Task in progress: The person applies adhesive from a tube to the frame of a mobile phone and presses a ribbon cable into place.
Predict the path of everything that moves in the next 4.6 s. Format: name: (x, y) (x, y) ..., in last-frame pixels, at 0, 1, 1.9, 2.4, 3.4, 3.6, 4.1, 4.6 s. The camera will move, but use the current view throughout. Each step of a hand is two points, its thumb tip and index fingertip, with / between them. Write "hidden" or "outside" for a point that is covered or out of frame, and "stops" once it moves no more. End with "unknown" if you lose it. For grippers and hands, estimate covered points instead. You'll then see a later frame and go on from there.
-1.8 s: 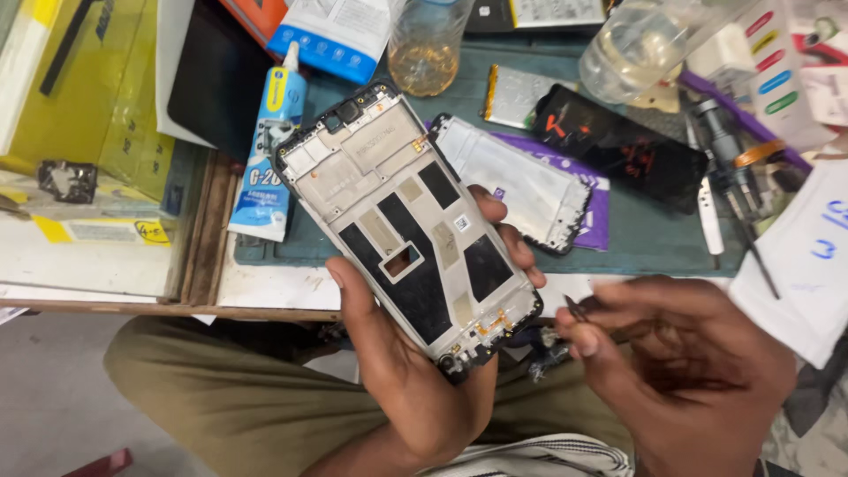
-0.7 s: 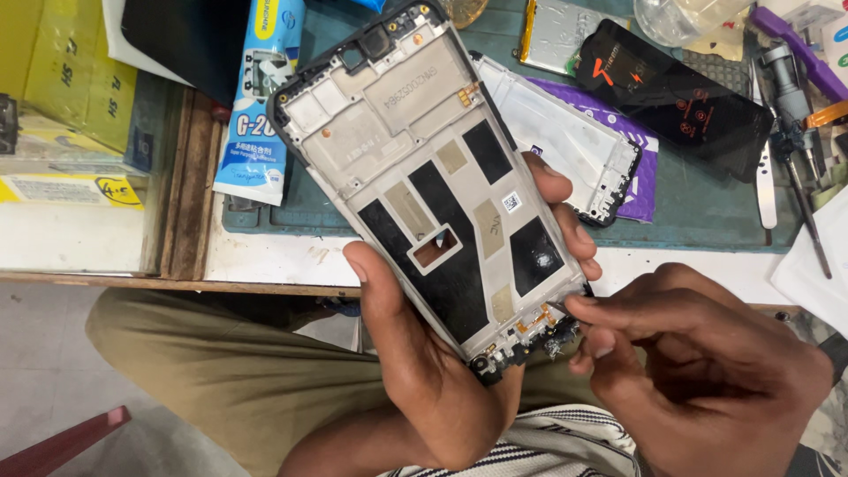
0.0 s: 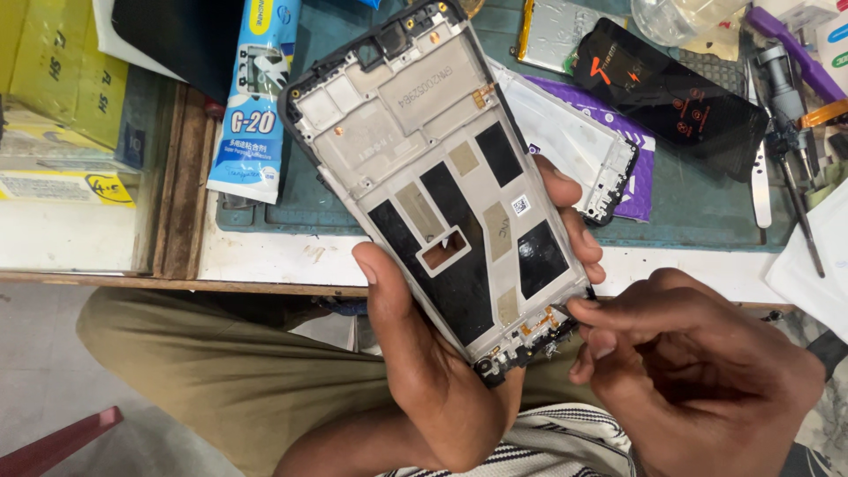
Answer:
phone frame with black pads: (440, 196) (452, 174) (468, 169) (470, 165) (480, 169) (487, 168) (494, 175) (498, 173)
left hand: (342, 251)/(516, 190) (356, 215)/(529, 183) (366, 192)/(547, 200) (368, 186)/(542, 189) (384, 180)/(553, 190) (390, 175)/(556, 186) (402, 176)/(558, 170) (411, 171)/(563, 171)
right hand: (595, 340)/(590, 300) (589, 328)/(587, 317) (604, 327)/(596, 315) (604, 323)/(590, 312) (592, 333)/(613, 328) (596, 333)/(610, 320) (595, 332)/(600, 317) (597, 325)/(572, 306)

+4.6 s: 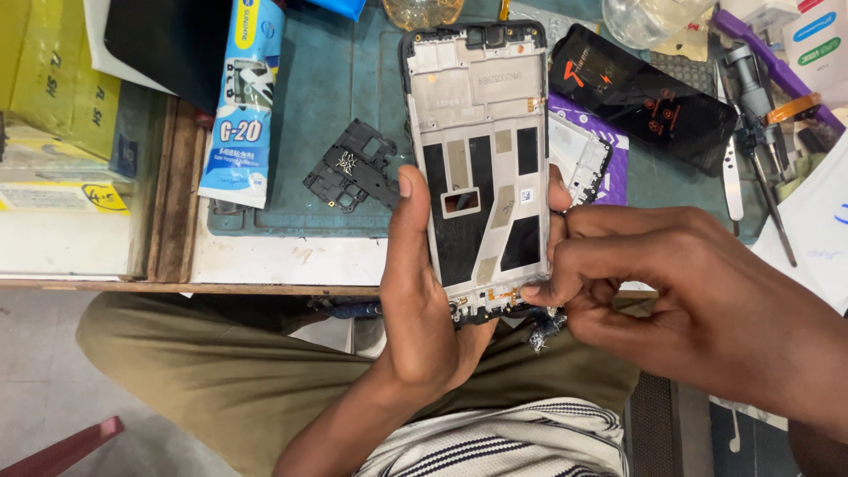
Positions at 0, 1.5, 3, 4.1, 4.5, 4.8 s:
phone frame with black pads: (477, 172) (482, 178) (448, 183) (485, 184) (495, 182) (484, 189)
left hand: (396, 172)/(538, 170) (404, 170)/(538, 178) (351, 210)/(511, 191) (393, 183)/(558, 233) (402, 202)/(558, 238) (396, 224)/(560, 242)
right hand: (577, 316)/(553, 298) (582, 315)/(564, 304) (614, 336)/(605, 313) (606, 315)/(606, 241) (611, 310)/(601, 231) (604, 305)/(621, 211)

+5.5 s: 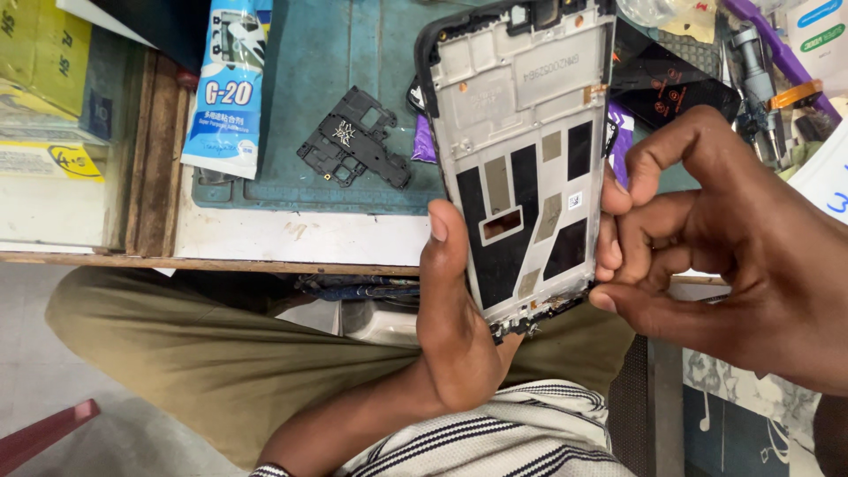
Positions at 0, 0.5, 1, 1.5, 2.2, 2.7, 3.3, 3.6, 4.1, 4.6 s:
phone frame with black pads: (521, 170) (517, 170) (516, 166) (525, 164) (464, 169) (474, 179) (467, 183) (454, 178) (457, 178) (462, 181)
small thin metal blade: hidden hidden hidden hidden hidden (574, 306) (566, 317) (555, 312) (544, 309) (546, 317)
left hand: (427, 190)/(594, 224) (421, 195)/(586, 225) (422, 190)/(581, 217) (428, 189)/(589, 218) (371, 223)/(554, 191) (376, 239)/(559, 193) (370, 244)/(552, 199) (366, 256)/(544, 202) (368, 254)/(548, 204) (363, 247)/(551, 208)
right hand: (617, 297)/(630, 200) (609, 291)/(627, 191) (614, 303)/(622, 195) (618, 300)/(634, 181) (609, 298)/(617, 224) (603, 328)/(597, 292) (589, 346)/(590, 316) (579, 332)/(579, 313) (567, 335)/(565, 319) (568, 347)/(566, 334)

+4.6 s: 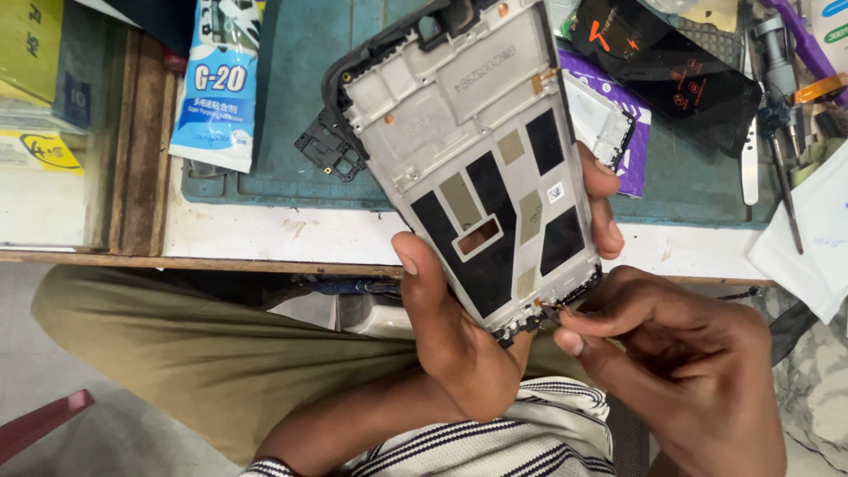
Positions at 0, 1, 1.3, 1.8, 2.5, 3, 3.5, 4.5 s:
phone frame with black pads: (470, 175) (517, 171) (535, 171) (542, 171) (529, 163) (487, 170) (461, 161) (464, 166)
small thin metal blade: (551, 314) (557, 326) (558, 323) (559, 317) (556, 316) (550, 318) (537, 304) (536, 308)
left hand: (363, 246)/(564, 204) (416, 201)/(604, 209) (428, 188)/(599, 206) (438, 194)/(602, 198) (433, 175)/(593, 201) (394, 208)/(575, 193) (372, 202)/(548, 184) (375, 200)/(546, 197)
right hand: (573, 345)/(571, 331) (574, 344)/(619, 275) (567, 339)/(597, 260) (580, 332)/(618, 257) (575, 325)/(596, 239) (568, 336)/(615, 254) (548, 319)/(592, 243) (551, 325)/(590, 244)

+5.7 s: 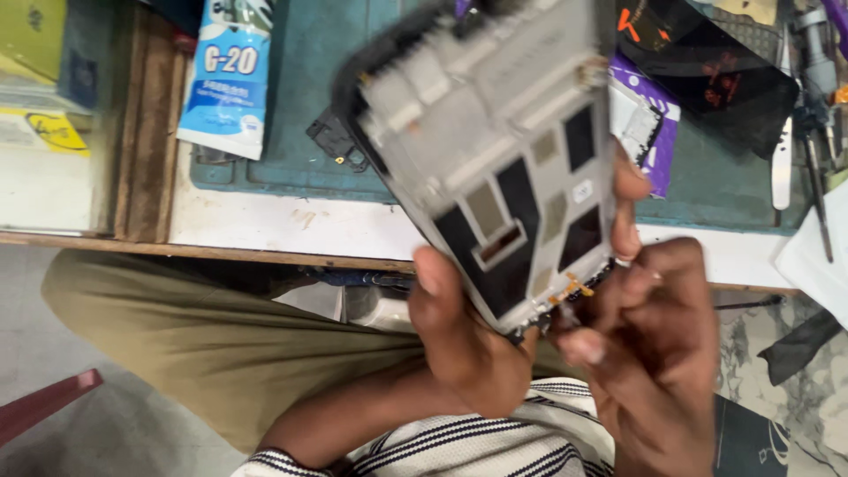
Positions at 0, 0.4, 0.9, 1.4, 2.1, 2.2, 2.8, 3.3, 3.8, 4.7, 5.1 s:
phone frame with black pads: (497, 172) (518, 165) (527, 161) (549, 195) (567, 197) (559, 195) (532, 212) (550, 212) (540, 220) (497, 206) (502, 197)
small thin metal blade: (567, 317) hidden hidden hidden hidden hidden hidden hidden hidden (588, 338) (565, 328)
left hand: (387, 248)/(545, 197) (430, 239)/(568, 191) (453, 167)/(589, 163) (444, 193)/(628, 213) (432, 190)/(643, 253) (434, 186)/(643, 246) (423, 193)/(619, 186) (424, 186)/(624, 217) (400, 189)/(625, 194) (372, 242)/(612, 183) (393, 192)/(607, 186)
right hand: (576, 326)/(632, 287) (568, 287)/(615, 262) (583, 283)/(607, 262) (598, 372)/(590, 355) (599, 420)/(587, 381) (594, 413)/(580, 365) (634, 339)/(638, 317) (696, 342)/(652, 322) (727, 312)/(737, 322) (633, 421)/(631, 352) (627, 384)/(589, 351)

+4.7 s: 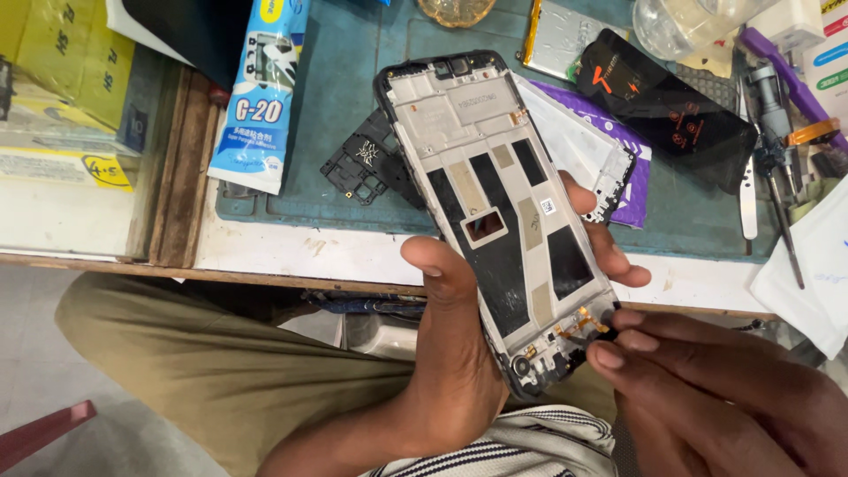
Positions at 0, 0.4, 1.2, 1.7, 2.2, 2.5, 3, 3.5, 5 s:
phone frame with black pads: (494, 223) (498, 216) (485, 204) (479, 202) (474, 206) (470, 208) (475, 203) (453, 208) (429, 202)
small thin metal blade: (578, 341) (559, 336) (544, 323) (540, 321) (537, 321) (533, 319) (541, 322) (520, 313) (499, 294)
left hand: (399, 248)/(587, 205) (413, 212)/(583, 208) (398, 203)/(565, 195) (392, 208)/(557, 193) (385, 211)/(550, 191) (381, 212)/(545, 192) (395, 203)/(555, 191) (367, 210)/(524, 186) (349, 200)/(493, 179)
right hand: (622, 414)/(614, 349) (617, 386)/(580, 354) (590, 378)/(562, 343) (574, 366)/(558, 346) (577, 357)/(556, 340) (573, 361)/(553, 341) (576, 359)/(558, 338) (559, 347)/(540, 326) (536, 335)/(517, 310)

